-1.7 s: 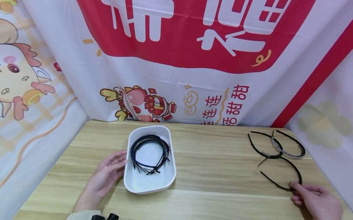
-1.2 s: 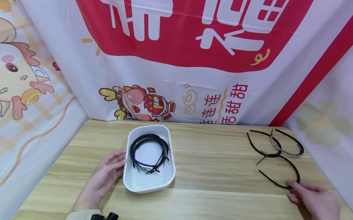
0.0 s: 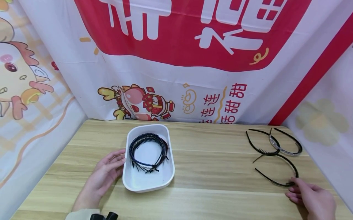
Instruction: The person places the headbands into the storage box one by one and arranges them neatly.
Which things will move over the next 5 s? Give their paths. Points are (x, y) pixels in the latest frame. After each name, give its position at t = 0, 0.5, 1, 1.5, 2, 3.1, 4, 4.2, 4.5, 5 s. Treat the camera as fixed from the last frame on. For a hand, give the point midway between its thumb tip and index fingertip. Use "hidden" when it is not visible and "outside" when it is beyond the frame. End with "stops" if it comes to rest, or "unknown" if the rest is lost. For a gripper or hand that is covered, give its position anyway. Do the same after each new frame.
thin black wavy headband: (278, 169) (277, 169) (279, 168) (279, 168) (278, 166) (249, 154) (225, 146) (220, 145) (213, 145) (206, 144)
right hand: (288, 179) (288, 176) (290, 174) (291, 174) (290, 172) (261, 159) (237, 148) (232, 147) (225, 147) (218, 145)

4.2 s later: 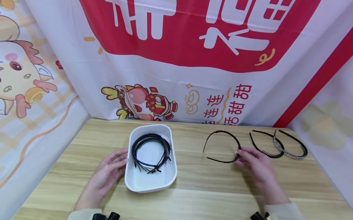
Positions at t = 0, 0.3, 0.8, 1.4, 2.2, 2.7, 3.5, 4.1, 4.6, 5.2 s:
thin black wavy headband: (223, 147) (216, 146) (209, 145) (191, 142) (168, 141) (157, 142) (149, 145) (148, 147) stops
right hand: (235, 149) (229, 148) (221, 146) (204, 142) (181, 138) (169, 135) (160, 135) stops

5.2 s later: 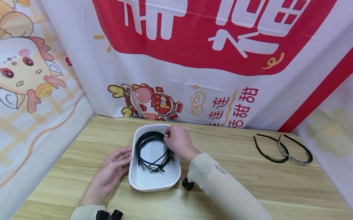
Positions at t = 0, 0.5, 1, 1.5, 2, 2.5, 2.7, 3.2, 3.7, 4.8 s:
right hand: (162, 136) (162, 135) (164, 132) (167, 131) (180, 133) (200, 138) (207, 140) (220, 142) (234, 143) (260, 154)

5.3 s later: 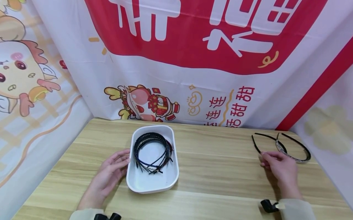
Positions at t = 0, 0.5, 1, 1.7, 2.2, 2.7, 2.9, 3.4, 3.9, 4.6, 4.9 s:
black headband with silver decoration: (293, 147) (293, 147) (293, 147) (293, 147) (287, 144) stops
right hand: (261, 153) (260, 153) (260, 153) (262, 154) (262, 154) (277, 153) (280, 152) (281, 151) (284, 152) stops

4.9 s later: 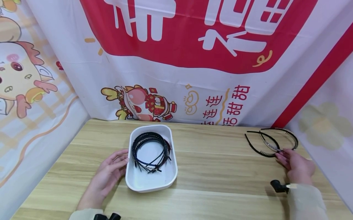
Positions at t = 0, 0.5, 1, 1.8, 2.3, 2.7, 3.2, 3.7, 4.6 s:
black headband with silver decoration: (280, 140) (280, 139) (278, 138) (268, 133) (254, 127) (241, 126) (229, 127) (217, 128) (183, 136)
right hand: (281, 148) (281, 148) (281, 148) (276, 142) (266, 134) (254, 130) (242, 128) (227, 126) (193, 126)

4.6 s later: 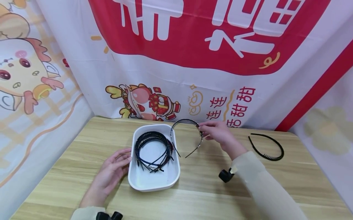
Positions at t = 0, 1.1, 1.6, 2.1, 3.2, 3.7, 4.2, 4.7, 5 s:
black headband with silver decoration: (186, 137) (163, 140) (155, 143) (153, 145) stops
right hand: (196, 127) (171, 127) (162, 129) (158, 129) (158, 130) (158, 130) (158, 129) (162, 126) (170, 126)

